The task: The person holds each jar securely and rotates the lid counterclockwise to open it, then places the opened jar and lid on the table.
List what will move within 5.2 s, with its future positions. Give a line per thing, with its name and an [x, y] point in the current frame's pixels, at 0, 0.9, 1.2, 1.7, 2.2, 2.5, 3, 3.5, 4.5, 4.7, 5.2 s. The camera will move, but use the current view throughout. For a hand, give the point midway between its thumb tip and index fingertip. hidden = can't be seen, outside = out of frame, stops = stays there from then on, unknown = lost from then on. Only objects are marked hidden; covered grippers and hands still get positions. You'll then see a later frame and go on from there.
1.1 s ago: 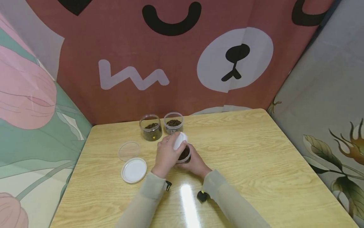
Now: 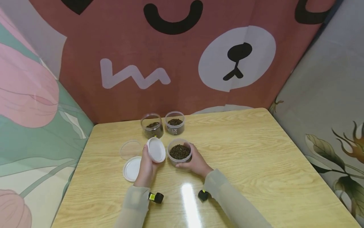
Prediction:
clear plastic jar of tea leaves: [180, 153] [180, 152] [180, 152] [179, 153] [179, 152] [180, 152] [180, 152] [180, 152] [183, 148] [186, 146] [191, 138]
left hand: [150, 143] [149, 147] [148, 149] [148, 147] [147, 149] [149, 147] [161, 148] [174, 152] [181, 149] [184, 146] [189, 140]

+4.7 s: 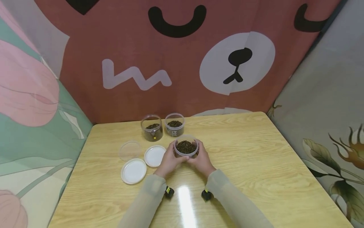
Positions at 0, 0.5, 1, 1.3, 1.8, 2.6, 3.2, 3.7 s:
clear plastic jar of tea leaves: [186, 148] [191, 140] [194, 134] [194, 132] [195, 129] [196, 124] stops
left hand: [184, 148] [189, 142] [190, 138] [190, 136] [192, 136] [196, 146] [197, 152] [195, 154]
right hand: [191, 149] [196, 143] [198, 137] [198, 135] [198, 132] [200, 127] [201, 126] [201, 133]

